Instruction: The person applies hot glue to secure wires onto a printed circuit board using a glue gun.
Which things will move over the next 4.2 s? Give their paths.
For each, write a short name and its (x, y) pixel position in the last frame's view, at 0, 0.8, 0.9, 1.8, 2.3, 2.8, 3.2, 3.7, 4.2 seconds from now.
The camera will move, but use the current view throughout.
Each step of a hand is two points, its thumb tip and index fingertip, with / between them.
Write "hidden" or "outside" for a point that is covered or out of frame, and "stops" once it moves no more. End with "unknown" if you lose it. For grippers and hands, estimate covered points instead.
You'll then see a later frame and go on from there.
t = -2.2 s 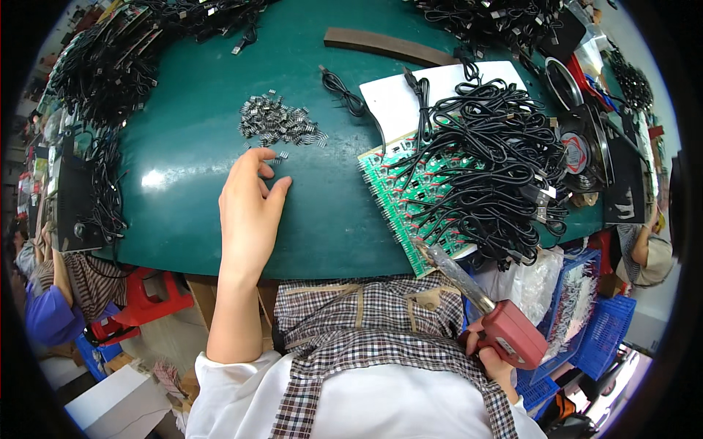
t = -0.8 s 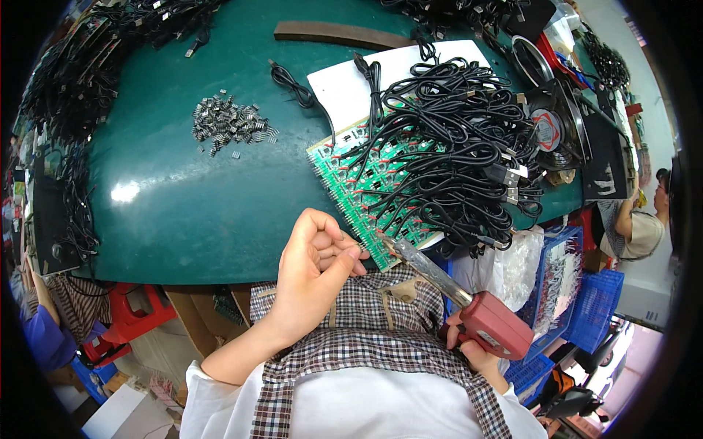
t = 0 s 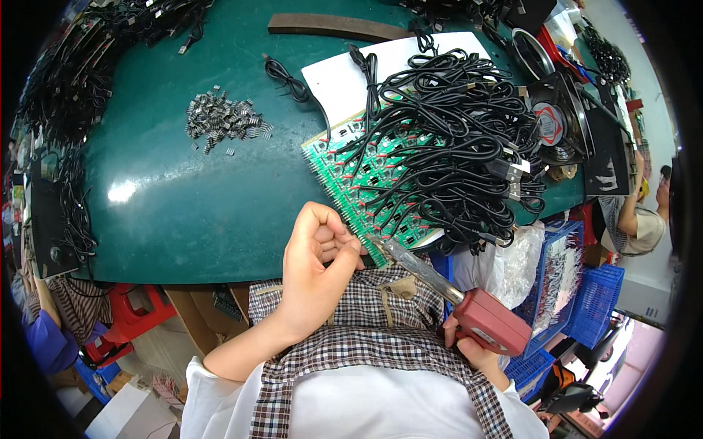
small metal pin connector: hidden hidden hidden hidden hidden hidden (220, 142) (366, 260) (369, 256)
right hand: (446, 346)/(461, 300) (447, 344)/(459, 297) (441, 342)/(458, 298) (447, 346)/(462, 304) (445, 347)/(462, 304) (457, 342)/(455, 320) (457, 347)/(453, 320) (465, 348)/(458, 316) (459, 350)/(460, 307)

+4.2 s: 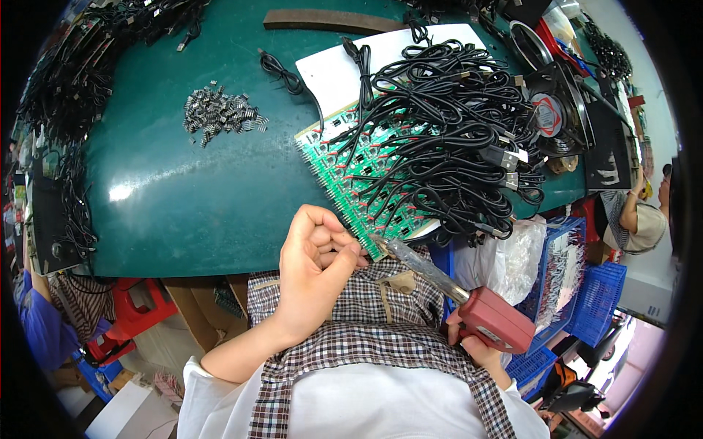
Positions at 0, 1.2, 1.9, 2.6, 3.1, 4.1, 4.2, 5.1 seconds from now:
small metal pin connector: hidden hidden hidden (206, 142) (316, 236) (365, 257) stops

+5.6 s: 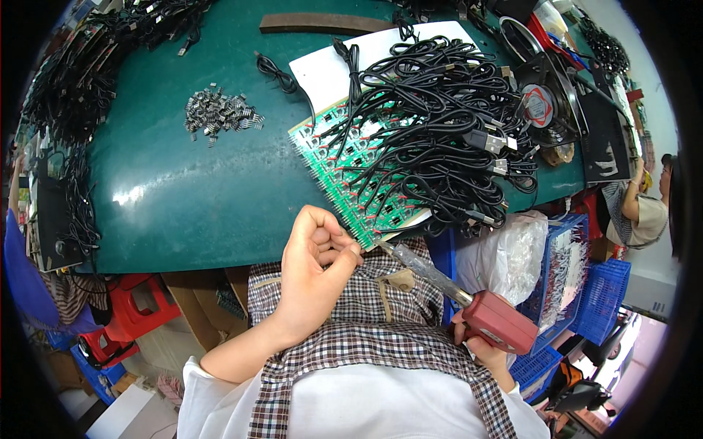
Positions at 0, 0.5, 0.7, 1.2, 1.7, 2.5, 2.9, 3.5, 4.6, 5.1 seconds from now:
red soldering gun: (491, 316) (537, 316) (560, 332) (402, 10) (399, 31) (399, 34) (400, 33) (429, 20) (616, 187) (605, 296)
green circuit board panel with black cables: (381, 165) (391, 161) (383, 172) (385, 164) (391, 169) (391, 168) (391, 171) (391, 153) (415, 149) (415, 149)
left hand: (354, 247)/(337, 231) (344, 180)/(299, 132) (332, 191)/(293, 143) (328, 201)/(281, 142) (341, 221)/(297, 131) (337, 214)/(299, 130) (337, 215)/(299, 129) (297, 156)/(295, 143) (183, 331)/(176, 335) (227, 139)/(213, 136)
right hand: (462, 345)/(472, 299) (510, 339)/(515, 295) (519, 347)/(535, 293) (433, 14)/(391, 14) (411, 34)/(386, 33) (411, 36)/(387, 35) (410, 35)/(387, 32) (451, 23)/(407, 19) (620, 236)/(605, 193) (602, 318)/(594, 298)

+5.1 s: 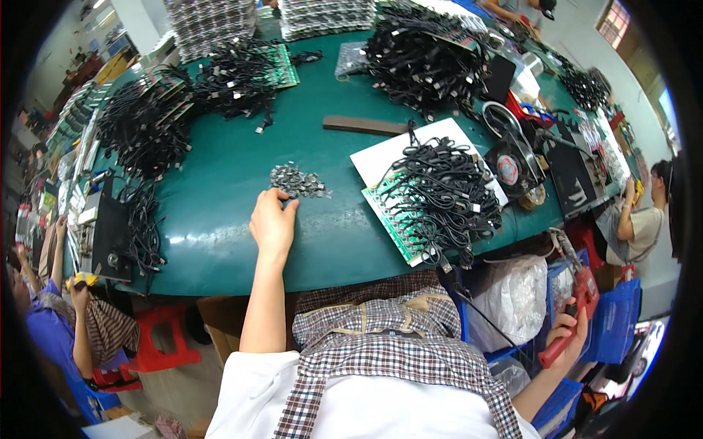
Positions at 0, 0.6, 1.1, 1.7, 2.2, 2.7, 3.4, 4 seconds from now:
red soldering gun: (583, 290) (509, 262) (502, 164) (463, 151) (496, 170) (534, 296) (508, 238) (470, 249)
green circuit board panel with black cables: (421, 210) (421, 210) (421, 210) (421, 210) (423, 225) (418, 207) (420, 223) (420, 223)
small metal pin connector: hidden hidden hidden hidden hidden hidden (331, 200) (360, 220)
left hand: (295, 203)/(283, 199) (284, 203)/(281, 205) (280, 209)/(277, 210) (394, 223)/(377, 197) (405, 231)/(390, 200) (397, 221)/(380, 200) (329, 203)/(326, 198) (357, 223)/(357, 216)
right hand: (586, 307)/(574, 293) (507, 284)/(496, 265) (510, 178)/(484, 154) (462, 159)/(447, 145) (497, 176)/(483, 158) (536, 313)/(525, 301) (494, 271)/(488, 236) (448, 278)/(448, 246)

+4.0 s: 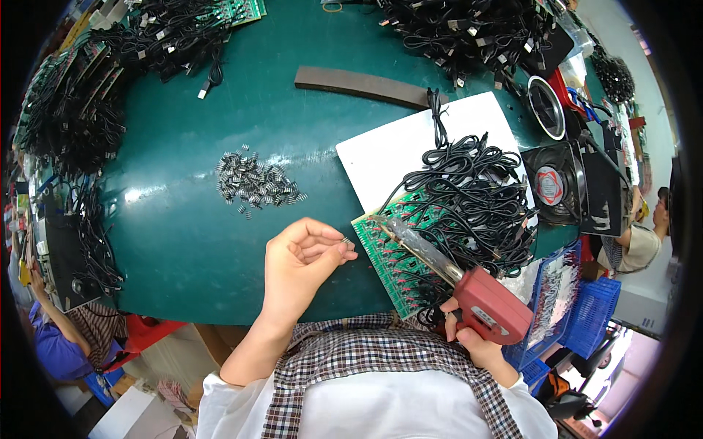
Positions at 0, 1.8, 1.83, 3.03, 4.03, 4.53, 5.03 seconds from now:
red soldering gun: (485, 300) (473, 308) (473, 308) (475, 310) (475, 310) (474, 306) (575, 334)
small metal pin connector: (346, 240) (355, 231) (355, 231) hidden (354, 229) stops
small metal pin connector: hidden hidden hidden hidden hidden (300, 202) (279, 201)
left hand: (343, 245)/(343, 233) (348, 235)/(340, 200) unknown
right hand: (452, 335)/(458, 283) (436, 339)/(446, 294) (435, 340)/(446, 293) (437, 342)/(451, 292) (441, 343)/(450, 295) (444, 340)/(452, 288) (552, 350)/(562, 311)

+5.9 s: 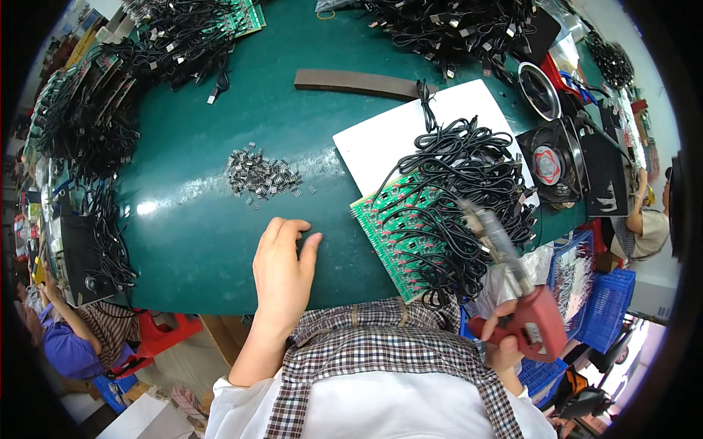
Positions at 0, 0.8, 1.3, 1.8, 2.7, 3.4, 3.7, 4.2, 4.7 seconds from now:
red soldering gun: (536, 316) (491, 299) (484, 301) stops
small metal pin connector: hidden (349, 238) (360, 225) stops
left hand: (311, 242)/(306, 235) (346, 238)/(348, 232) (356, 225)/(344, 207) (354, 226)/(343, 212) (354, 227)/(345, 212) (354, 226)/(344, 210) (354, 227)/(344, 210) (316, 205)/(307, 182) (303, 201)/(298, 194)
right hand: (508, 345)/(506, 303) (465, 334)/(467, 279) (446, 334)/(461, 288) (446, 336)/(453, 286) (445, 334)/(455, 289) (441, 333)/(451, 288) (441, 337)/(452, 292) (444, 334)/(456, 289) (444, 330)/(454, 283)

